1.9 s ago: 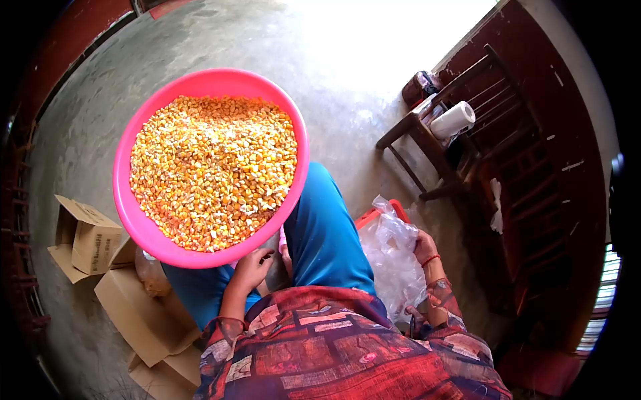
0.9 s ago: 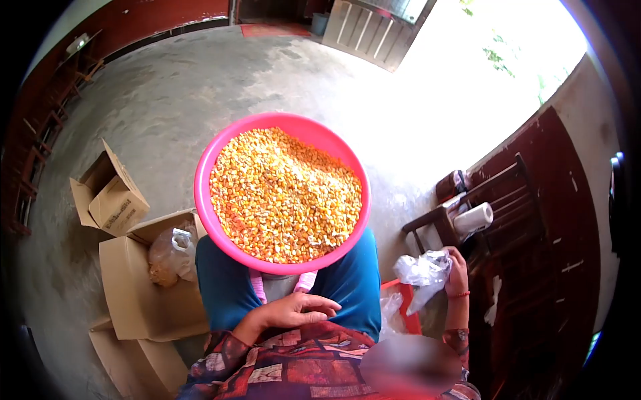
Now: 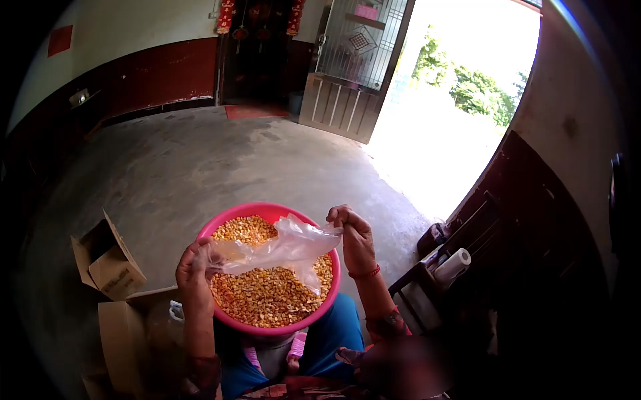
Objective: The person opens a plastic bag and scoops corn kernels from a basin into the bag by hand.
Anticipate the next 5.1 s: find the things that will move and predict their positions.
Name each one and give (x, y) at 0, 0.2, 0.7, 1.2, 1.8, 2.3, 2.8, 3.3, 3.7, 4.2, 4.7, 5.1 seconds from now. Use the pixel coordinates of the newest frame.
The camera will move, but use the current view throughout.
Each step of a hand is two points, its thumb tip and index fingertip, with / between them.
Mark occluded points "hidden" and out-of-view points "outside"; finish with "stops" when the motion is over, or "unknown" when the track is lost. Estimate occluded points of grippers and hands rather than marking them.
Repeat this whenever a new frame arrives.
clear plastic bag: (280, 250) (283, 254) (279, 271) (270, 273) (256, 280) (262, 278) (260, 282) (263, 287) (260, 289) (255, 271) (254, 248) (239, 268)
left hand: (202, 249)/(208, 243) (228, 256)/(230, 245) (242, 291)/(247, 271) (204, 267)/(210, 262) (221, 296)/(221, 289) (225, 286)/(227, 283) (241, 295)/(236, 288) (213, 278)/(210, 265) (208, 274)/(211, 267) (214, 269)/(220, 282) (213, 254)/(229, 268) (208, 259)/(226, 266)
right hand: (342, 225)/(340, 229) (338, 233)/(330, 223) (321, 262)/(319, 253) (341, 288)/(338, 291) (301, 264)/(298, 256) (303, 271)/(294, 271) (314, 264)/(302, 263) (291, 276)/(284, 284) (294, 266)/(285, 274) (292, 239)/(287, 236) (248, 266)/(246, 264) (233, 279)/(229, 269)

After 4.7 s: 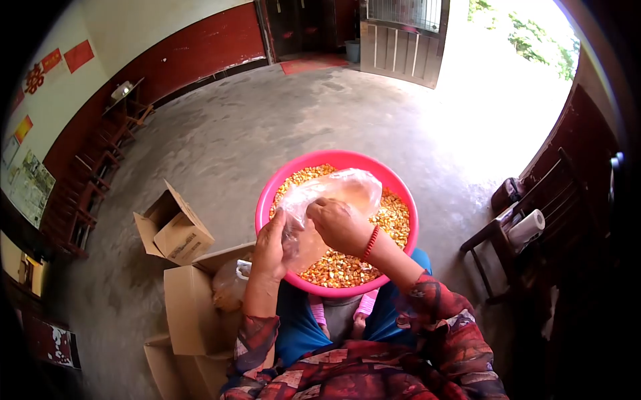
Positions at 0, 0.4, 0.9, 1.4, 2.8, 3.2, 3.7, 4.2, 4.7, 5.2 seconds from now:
clear plastic bag: (322, 200) (306, 223) (297, 203) (302, 213) (311, 194) (320, 195) (320, 201) (315, 210) (319, 203) (313, 202)
left hand: (276, 210)/(294, 224) (270, 215)/(291, 222) (286, 212)/(281, 198) (267, 208)/(268, 186) (287, 213)/(283, 185) (300, 212)/(297, 189) (298, 217)/(293, 192) (295, 219)/(290, 192) (294, 217)/(288, 193) (292, 217)/(285, 192)
right hand: (316, 221)/(314, 218) (299, 236)/(295, 225) (310, 235)/(290, 213) (306, 206)/(289, 200) (346, 227)/(343, 206) (345, 221)/(346, 218) (356, 152)/(353, 164) (308, 189)/(304, 195) (371, 206)/(375, 194) (344, 213)/(341, 208)

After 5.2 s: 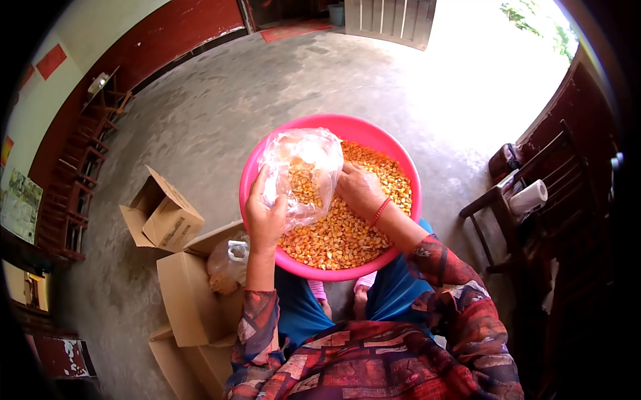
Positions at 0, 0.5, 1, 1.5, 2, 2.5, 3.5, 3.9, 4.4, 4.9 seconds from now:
right hand: (338, 184)/(335, 178) (366, 124)/(360, 134) (289, 157)/(288, 166) (352, 163)/(350, 158) (337, 193)/(340, 188) (350, 154)/(347, 162) (314, 107)/(313, 129) (295, 158)/(288, 166) (348, 230)/(342, 220) (335, 182)/(336, 178)

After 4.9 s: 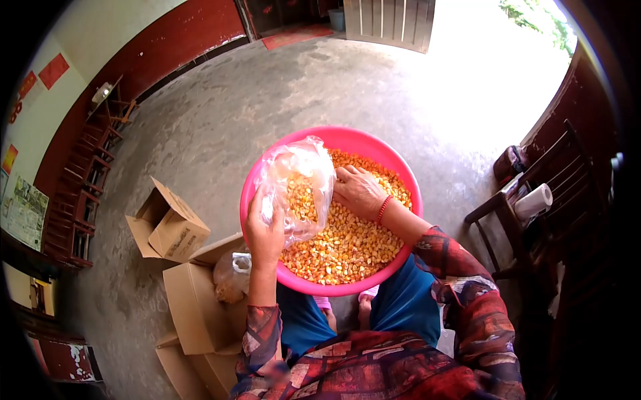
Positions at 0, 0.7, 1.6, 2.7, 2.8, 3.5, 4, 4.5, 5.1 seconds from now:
left hand: (278, 208)/(264, 186) (276, 213)/(265, 186) (282, 211)/(278, 203) (274, 206)/(274, 203) (274, 206)/(275, 204) (273, 207)/(273, 202) (281, 204)/(277, 198) (264, 203)/(270, 199) (264, 202)/(269, 199)
right hand: (334, 197)/(336, 193) (338, 194)/(346, 193) (355, 151)/(351, 160) (352, 165)/(350, 161) (340, 192)/(338, 181) (359, 160)/(358, 166) (359, 159)/(355, 167) (354, 128)/(350, 147) (300, 160)/(302, 178)

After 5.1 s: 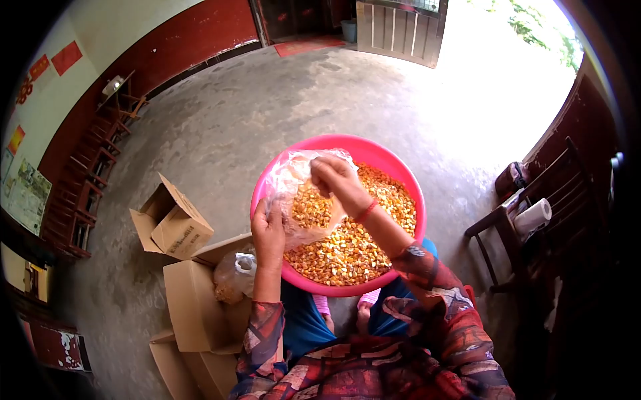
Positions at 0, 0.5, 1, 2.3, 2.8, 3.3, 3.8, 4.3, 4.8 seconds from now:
handful of yellow corn kernels: hidden hidden hidden hidden hidden (363, 183) (379, 176) hidden hidden
right hand: (315, 163)/(316, 180) (353, 205)/(353, 197) (353, 206)/(349, 200) (290, 164)/(292, 179) (360, 146)/(360, 152) (355, 185)/(357, 185) (378, 155)/(374, 163) (379, 144)/(375, 157) (294, 176)/(289, 184)

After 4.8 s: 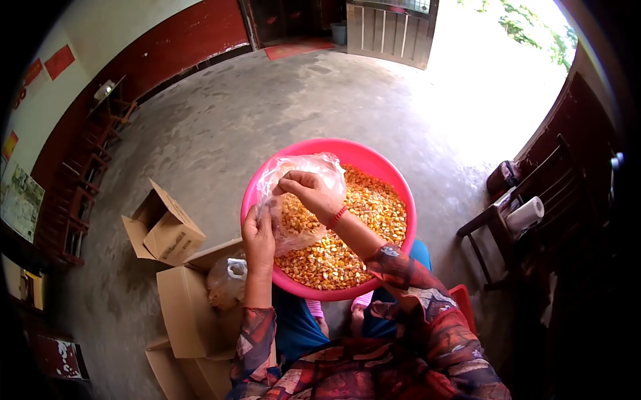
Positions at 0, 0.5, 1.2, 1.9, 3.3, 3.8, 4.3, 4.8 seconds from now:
right hand: (283, 181)/(278, 189) (350, 181)/(349, 178) (355, 172)/(352, 175) (375, 146)/(372, 161) (340, 190)/(337, 183) (356, 162)/(354, 173) (368, 149)/(371, 166) (294, 153)/(294, 176)

